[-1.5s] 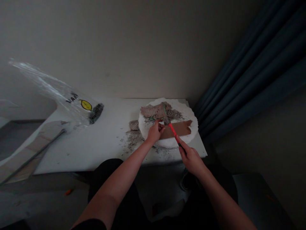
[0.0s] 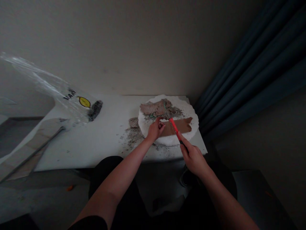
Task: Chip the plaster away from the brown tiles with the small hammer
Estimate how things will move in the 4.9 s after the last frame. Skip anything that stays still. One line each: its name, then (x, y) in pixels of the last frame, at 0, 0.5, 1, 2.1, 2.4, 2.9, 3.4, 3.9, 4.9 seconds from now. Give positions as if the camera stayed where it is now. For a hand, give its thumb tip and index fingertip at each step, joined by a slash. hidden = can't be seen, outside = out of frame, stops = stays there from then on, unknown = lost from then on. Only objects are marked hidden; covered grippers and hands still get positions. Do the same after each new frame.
small hammer with red and black handle: (177, 132) (175, 135) (176, 133) (174, 136) (173, 136) (187, 128) (184, 127) stops
left hand: (164, 127)/(163, 120) (164, 127)/(163, 120) (164, 127)/(163, 120) (159, 125)/(159, 117) (156, 124)/(156, 116) (152, 131)/(157, 129) (149, 132)/(154, 127) (152, 126)/(154, 124) (154, 127)/(154, 127)
right hand: (181, 147)/(178, 133) (180, 148)/(177, 135) (181, 147)/(178, 134) (180, 149)/(176, 136) (179, 149)/(175, 137) (189, 138)/(189, 128) (185, 135)/(187, 127) (180, 132)/(180, 126) (165, 129)/(165, 129)

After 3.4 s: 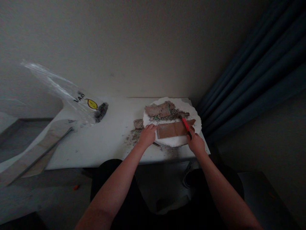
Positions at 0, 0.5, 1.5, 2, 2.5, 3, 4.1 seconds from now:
left hand: (153, 133)/(158, 128) (156, 127)/(158, 124) (158, 128)/(158, 127) stops
right hand: (189, 136)/(190, 128) (184, 133)/(183, 127) (168, 129)/(168, 130) stops

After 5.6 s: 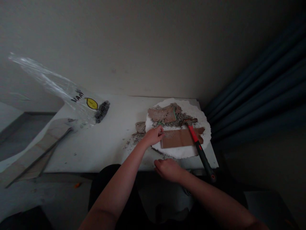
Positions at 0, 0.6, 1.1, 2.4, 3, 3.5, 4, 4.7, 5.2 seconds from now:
right hand: (155, 168)/(156, 166) (175, 136)/(174, 137) (172, 137)/(172, 137) (172, 135)/(172, 135) (172, 136)/(172, 135) (173, 135)/(172, 135) (162, 162)/(160, 163) (172, 137)/(172, 137) (171, 136)/(171, 137)

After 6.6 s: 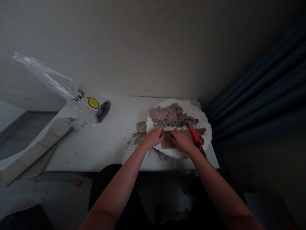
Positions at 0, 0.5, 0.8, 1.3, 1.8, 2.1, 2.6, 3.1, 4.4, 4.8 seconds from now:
right hand: (171, 137)/(171, 136) (167, 144)/(166, 145) (161, 151)/(158, 148) (171, 137)/(171, 138) (171, 136)/(171, 137) (171, 136)/(171, 136) (170, 138)/(170, 137) (170, 137)/(169, 134) (172, 137)/(171, 137) (170, 138)/(169, 138)

